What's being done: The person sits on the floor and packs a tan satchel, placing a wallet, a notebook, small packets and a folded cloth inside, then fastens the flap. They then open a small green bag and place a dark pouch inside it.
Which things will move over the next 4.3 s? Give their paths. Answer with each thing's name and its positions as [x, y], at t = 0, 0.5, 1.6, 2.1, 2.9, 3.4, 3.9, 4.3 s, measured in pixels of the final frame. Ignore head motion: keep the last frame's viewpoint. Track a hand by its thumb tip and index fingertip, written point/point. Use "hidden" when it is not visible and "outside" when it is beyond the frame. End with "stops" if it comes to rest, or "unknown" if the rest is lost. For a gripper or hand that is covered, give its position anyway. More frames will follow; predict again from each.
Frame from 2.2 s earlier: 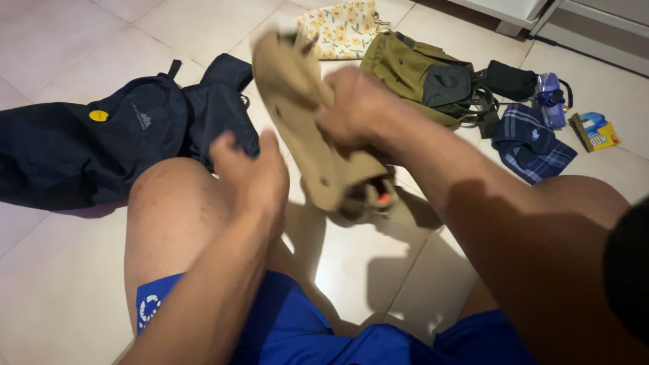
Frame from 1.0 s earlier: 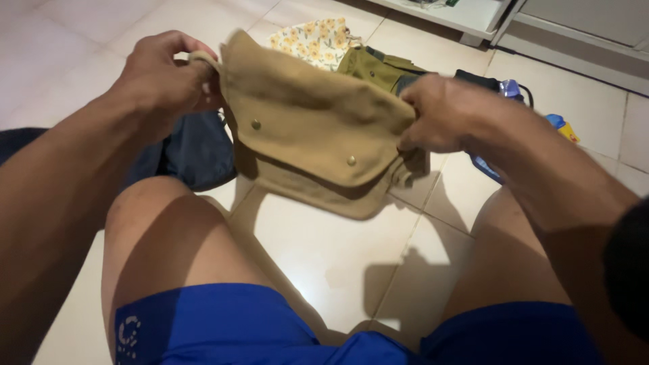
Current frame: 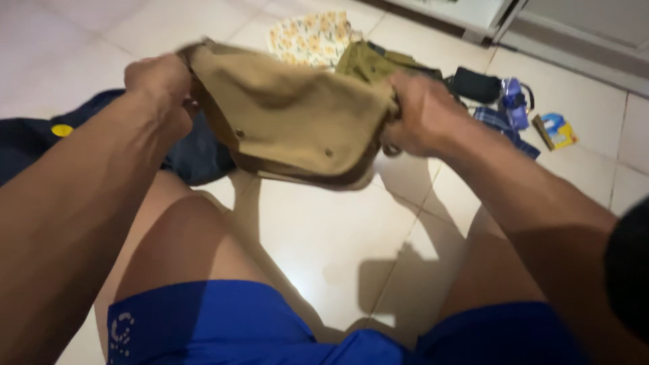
tan canvas satchel: [289, 117] [263, 116] [287, 142] [312, 151] [310, 183] [316, 190] stops
yellow floral cloth: [310, 41] [310, 41] [310, 41] [310, 41] [310, 41] outside outside outside
left hand: [179, 64]/[184, 65] [187, 53]/[178, 73] [225, 120]/[227, 121] [284, 127]/[266, 99] [285, 28]/[281, 22] [280, 44]/[276, 43] [293, 45]/[292, 57] [275, 10]/[287, 31]
right hand: [387, 140]/[389, 104] [338, 75]/[336, 57] [358, 139]/[355, 135] [335, 105]/[335, 89] [299, 48]/[299, 43] [294, 45]/[293, 38] [296, 41]/[301, 55] [286, 13]/[277, 23]

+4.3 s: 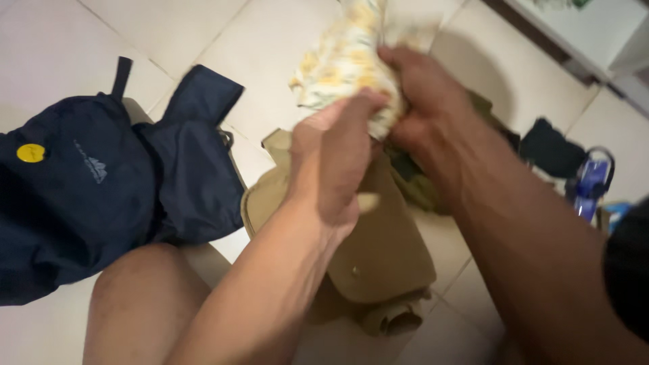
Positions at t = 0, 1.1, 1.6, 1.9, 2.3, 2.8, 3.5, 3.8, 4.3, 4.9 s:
yellow floral cloth: [345, 66] [424, 186] [407, 193] [375, 194] [411, 214] [451, 222] [372, 226] [378, 219] [448, 201] [406, 262]
left hand: [369, 91]/[376, 107] outside/[446, 329] [367, 316]/[485, 306] [365, 283]/[463, 280] [325, 325]/[446, 282] outside/[431, 320] [401, 344]/[427, 317] outside/[411, 347] outside/[454, 352] outside/[391, 332]
right hand: [377, 47]/[354, 48] outside/[504, 343] outside/[446, 345] outside/[486, 325] outside outside outside/[424, 341] outside outside outside/[451, 354]

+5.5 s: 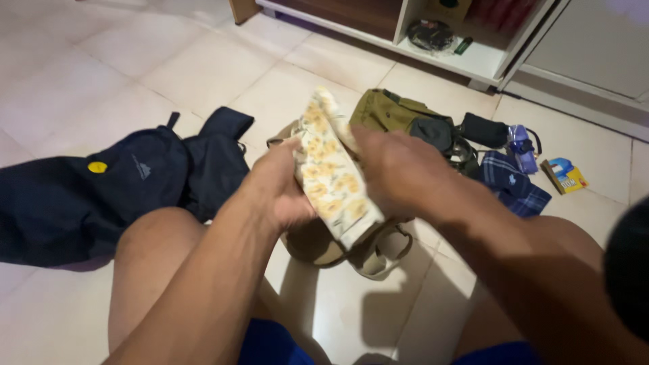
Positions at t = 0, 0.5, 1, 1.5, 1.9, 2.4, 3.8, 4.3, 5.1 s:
tan canvas satchel: [316, 238] [316, 238] [316, 238] [316, 238] [316, 238] [316, 238] [316, 238] [323, 202] [385, 162]
yellow floral cloth: [335, 170] [367, 179] [359, 182] [324, 144] [366, 150] [378, 152] [379, 155] [391, 148] [434, 192]
left hand: [301, 142]/[329, 144] [308, 123]/[351, 139] [309, 110]/[359, 128] [229, 95]/[318, 85] [301, 102]/[338, 127] [310, 133]/[350, 129] [348, 128]/[361, 141] [330, 124]/[313, 141] [413, 145]/[379, 141]
right hand: [358, 183]/[347, 150] [339, 165]/[344, 177] [355, 140]/[341, 168] [329, 107]/[397, 43] [361, 117]/[372, 97] [396, 124]/[394, 109] [369, 128]/[362, 143] [395, 137]/[385, 138] [424, 131]/[420, 125]

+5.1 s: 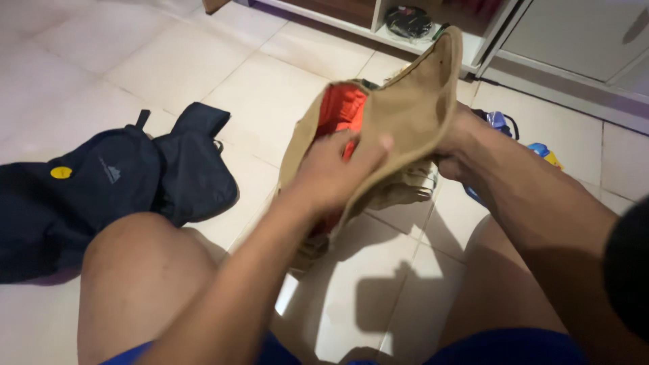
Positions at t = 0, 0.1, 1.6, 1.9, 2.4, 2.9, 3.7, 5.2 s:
tan canvas satchel: [355, 157] [371, 159] [326, 234] [338, 215] [349, 180] [379, 180] [386, 191] [364, 191]
yellow floral cloth: [414, 182] hidden [306, 132] [319, 86] [407, 207] [346, 205] hidden hidden
left hand: [390, 137]/[358, 134] [374, 174]/[336, 137] [311, 138]/[307, 115] [389, 161]/[377, 123] [292, 113]/[303, 118] [330, 128]/[337, 135] [317, 162]/[303, 149] [406, 257]/[404, 237]
right hand: [401, 122]/[398, 116] [413, 108]/[418, 96] [306, 108]/[306, 104] [309, 43]/[306, 63] [388, 180]/[389, 184] [335, 172]/[332, 177] [327, 164]/[347, 143] [400, 142]/[403, 134]

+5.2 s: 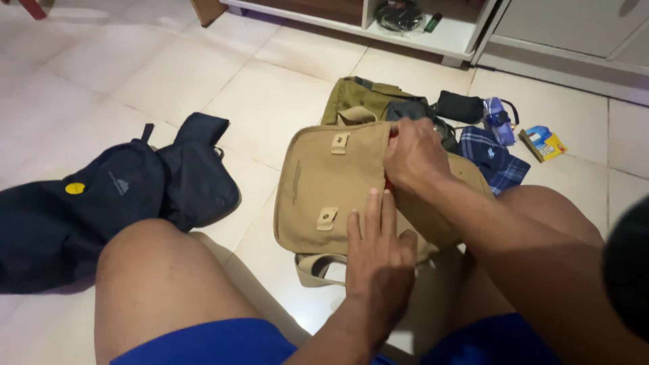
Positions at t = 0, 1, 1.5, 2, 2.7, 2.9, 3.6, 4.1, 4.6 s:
tan canvas satchel: [360, 193] [267, 183] [289, 212] [299, 217] [229, 163] [237, 164] [285, 131] stops
small olive green bag: [377, 106] [377, 106] [377, 106] [377, 106] [377, 106] [377, 106] [370, 230] [373, 192] [398, 206]
left hand: [406, 258]/[403, 238] [181, 181]/[214, 208] [199, 186]/[185, 202] [264, 221]/[249, 225] [213, 173]/[199, 180] [221, 176]/[198, 178] [327, 199]/[311, 186] [305, 181]/[279, 185] [357, 161]/[345, 181]
right hand: [394, 140]/[397, 132] [339, 141]/[326, 121] [336, 132]/[343, 148] [335, 188]/[335, 161] [375, 182]/[385, 171] [369, 189]/[374, 186] [353, 221]/[364, 225] [367, 190]/[358, 180] [395, 201]/[388, 199]

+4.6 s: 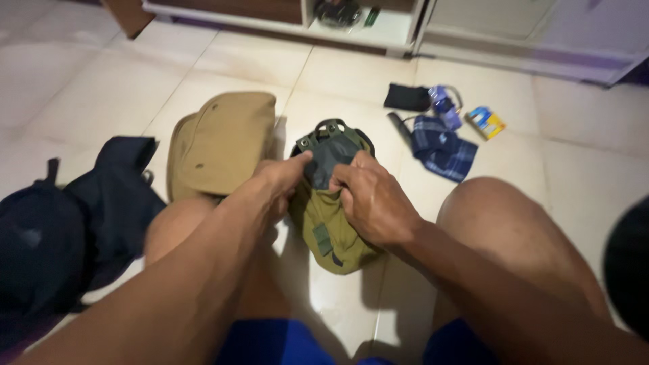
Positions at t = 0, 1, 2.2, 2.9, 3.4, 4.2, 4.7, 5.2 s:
small olive green bag: [335, 198] [371, 143] [387, 109] [371, 91] [377, 87] [379, 98] [369, 121] [379, 126]
black drawstring pouch: [408, 97] [408, 97] [408, 97] [418, 100] [419, 88] [423, 54] [404, 68] [366, 106]
left hand: [311, 153]/[303, 174] [321, 108]/[327, 98] [335, 95]/[339, 88] [328, 81]/[331, 78] [331, 77]/[335, 77] [316, 87]/[320, 81] [318, 81]/[324, 81] [327, 76]/[331, 79]
right hand: [347, 190]/[341, 189] [373, 160]/[373, 159] [373, 130]/[375, 136] [425, 106]/[426, 101] [402, 146]/[416, 129] [433, 58]/[406, 73] [426, 67]/[396, 85] [385, 78]/[377, 97]

